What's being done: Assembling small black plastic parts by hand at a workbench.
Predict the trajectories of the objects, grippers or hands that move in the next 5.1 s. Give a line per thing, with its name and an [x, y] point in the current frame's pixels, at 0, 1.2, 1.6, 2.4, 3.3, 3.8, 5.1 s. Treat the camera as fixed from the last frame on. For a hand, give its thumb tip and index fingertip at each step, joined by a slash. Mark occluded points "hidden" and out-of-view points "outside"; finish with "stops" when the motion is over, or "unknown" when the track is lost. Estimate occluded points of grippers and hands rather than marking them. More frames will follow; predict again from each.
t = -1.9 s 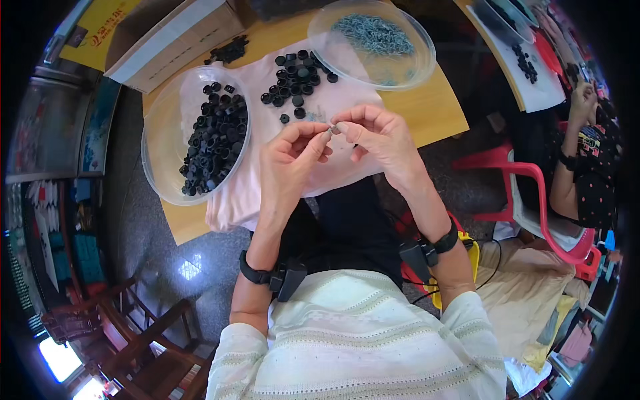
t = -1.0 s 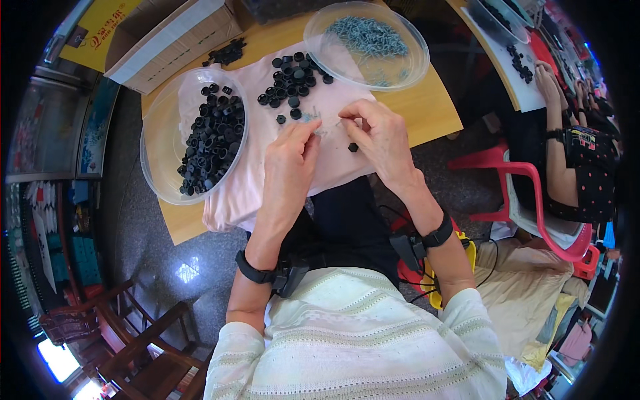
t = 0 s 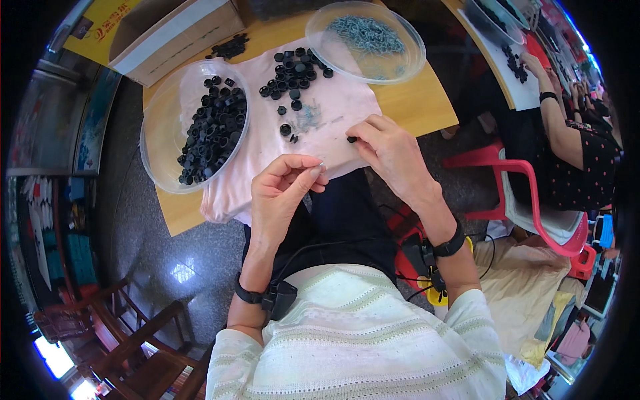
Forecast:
small black plastic insert: [352, 139] [331, 164] [337, 157] [321, 169] [313, 211] [317, 174] [315, 169]
round black plastic cap: [285, 130] [285, 130] [285, 130] [296, 145] [307, 182] [292, 176] [307, 171]
tiny metal spring: [323, 164] hidden hidden hidden hidden [308, 175] hidden
left hand: [314, 170]/[316, 161] [322, 179]/[328, 167] [288, 163]/[284, 144] [301, 158]/[290, 139] [300, 190]/[305, 169] [283, 184]/[285, 166] [304, 184]/[299, 160]
right hand: [360, 147]/[355, 133] [345, 170]/[335, 160] [343, 169]/[338, 159] [332, 182]/[327, 161] [332, 214]/[326, 204] [327, 184]/[324, 165] [328, 181]/[324, 160]

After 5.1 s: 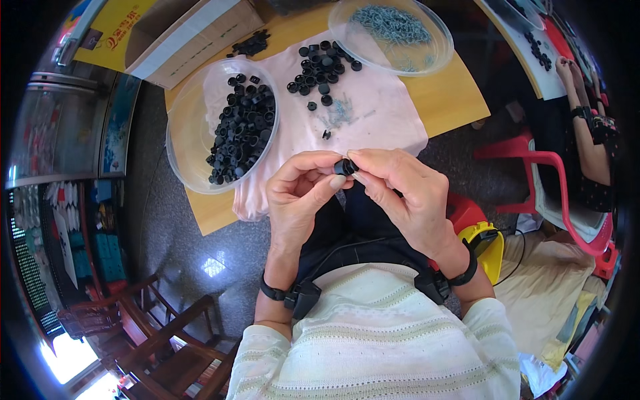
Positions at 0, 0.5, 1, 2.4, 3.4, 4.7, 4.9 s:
small black plastic insert: [351, 166] [359, 160] [360, 157] [353, 158] [358, 160] [360, 157] hidden
round black plastic cap: [342, 168] [350, 165] [356, 160] [347, 161] [350, 161] [355, 160] [358, 162]
left hand: [339, 181]/[333, 157] [349, 178]/[343, 155] [350, 177]/[341, 159] [345, 176]/[337, 153] [344, 172]/[340, 151] [352, 171]/[346, 160] [354, 173]/[349, 161]

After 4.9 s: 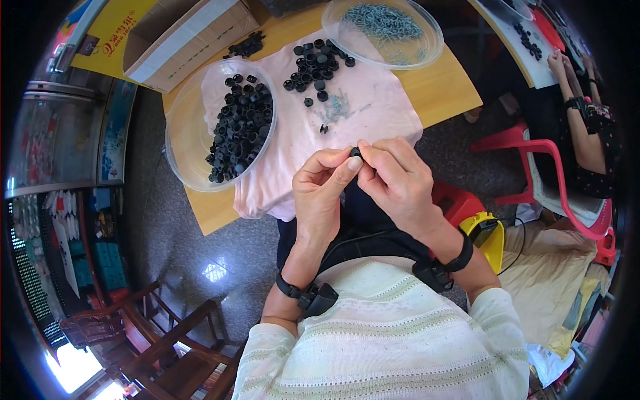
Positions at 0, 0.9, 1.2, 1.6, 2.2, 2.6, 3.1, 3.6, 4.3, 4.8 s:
round black plastic cap: [356, 154] [351, 153] [357, 166] [347, 156] [361, 117] outside hidden hidden hidden hidden
small black plastic insert: [324, 128] [324, 128] [324, 128] [324, 128] [324, 128] [324, 128] [318, 128] [353, 147] [409, 108] [388, 121]
left hand: [352, 165]/[347, 153] [337, 153]/[354, 155] [338, 165]/[357, 166] [330, 157]/[353, 154] [326, 148]/[329, 142] [328, 158]/[325, 144] [327, 146]/[320, 134] [345, 161]/[343, 146] [366, 113]/[366, 105] [344, 129]/[345, 122]
right hand: [363, 166]/[362, 147] [361, 162]/[358, 145] [363, 173]/[367, 163] [349, 163]/[353, 148] [370, 130]/[369, 111] outside [352, 114]/[348, 103] [358, 153]/[353, 146] [412, 122]/[400, 111] [395, 134]/[378, 126]

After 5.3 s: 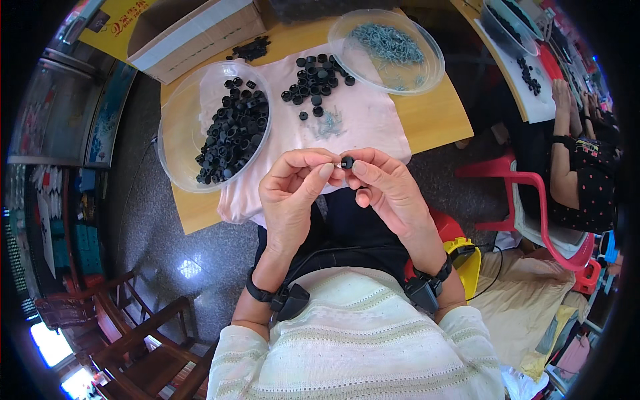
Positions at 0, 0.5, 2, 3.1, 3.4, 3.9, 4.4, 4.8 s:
small black plastic insert: [347, 162] [338, 173] [330, 170] [367, 128] [363, 122] [335, 179] [310, 212] [315, 194]
round black plastic cap: [318, 111] [318, 111] [318, 111] [316, 112] [329, 118] [329, 161] [320, 185] [318, 184]
left hand: [324, 169]/[325, 159] [320, 181]/[318, 171] [322, 181]/[319, 169] [316, 122]/[311, 109] [327, 132]/[320, 116] [323, 178]/[321, 152] [319, 199]/[312, 165] [317, 199]/[312, 177]
right hand: [363, 166]/[346, 153] [356, 169]/[341, 159] [350, 176]/[341, 163] [363, 153]/[361, 140] [361, 150]/[358, 133] [353, 188]/[349, 169] [344, 208]/[336, 192] [349, 195]/[343, 176]

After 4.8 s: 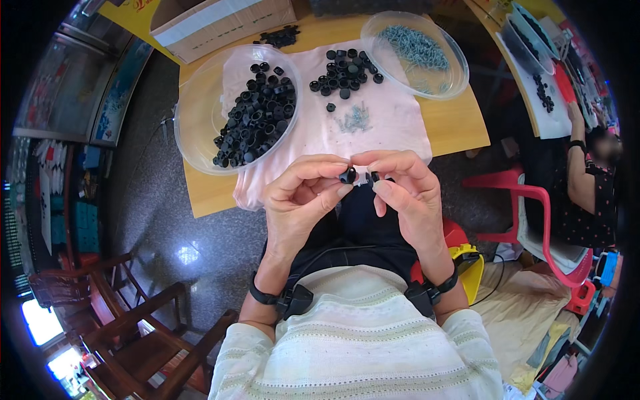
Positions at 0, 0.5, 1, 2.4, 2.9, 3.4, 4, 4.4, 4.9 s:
small black plastic insert: [373, 178] [372, 168] [378, 165] [370, 171] [369, 177] [364, 179] [375, 176] [375, 173] [373, 166]
round black plastic cap: [348, 175] [352, 174] [360, 173] [362, 176] [352, 174] [359, 176] [367, 176] [368, 175] [371, 169]
left hand: [342, 190]/[340, 168] [344, 186]/[343, 158] [350, 186]/[345, 164] [349, 187]/[347, 167] [335, 185]/[335, 167] [346, 185]/[343, 163] [356, 187]/[356, 164] [359, 187]/[360, 166] [362, 183]/[359, 164]
right hand: [376, 189]/[372, 170] [380, 178]/[373, 158] [393, 171]/[377, 154] [381, 180]/[376, 165] [377, 187]/[379, 168] [371, 188]/[373, 169] [386, 183]/[378, 168] [385, 178]/[378, 164] [378, 184]/[380, 160]

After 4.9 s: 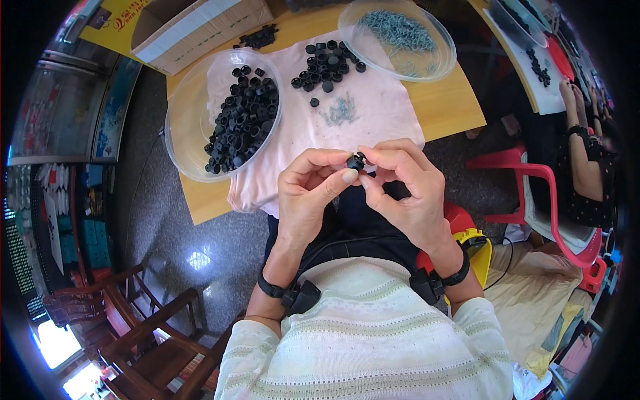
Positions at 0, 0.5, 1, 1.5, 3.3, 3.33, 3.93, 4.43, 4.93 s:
small black plastic insert: [360, 158] [364, 158] [372, 154] [351, 144] hidden hidden hidden hidden hidden
round black plastic cap: [354, 163] [361, 163] [367, 159] [346, 146] hidden hidden hidden hidden hidden
small black plastic insert: [314, 102] [314, 102] [314, 102] [314, 102] [358, 151] [360, 155] [367, 142] [367, 140] [376, 128]
left hand: [351, 177]/[346, 157] [357, 176]/[350, 166] [364, 172]/[356, 159] [348, 162]/[339, 143] [347, 148]/[338, 122] [352, 155]/[343, 130] [326, 135]/[326, 126] [331, 131]/[329, 125] [337, 127]/[337, 115]
right hand: [367, 176]/[366, 152] [369, 174]/[370, 153] [368, 172]/[375, 149] [362, 153]/[358, 132] [364, 155]/[362, 133] [361, 165]/[361, 143] [375, 149]/[376, 141] [372, 149]/[370, 135] [389, 135]/[375, 122]

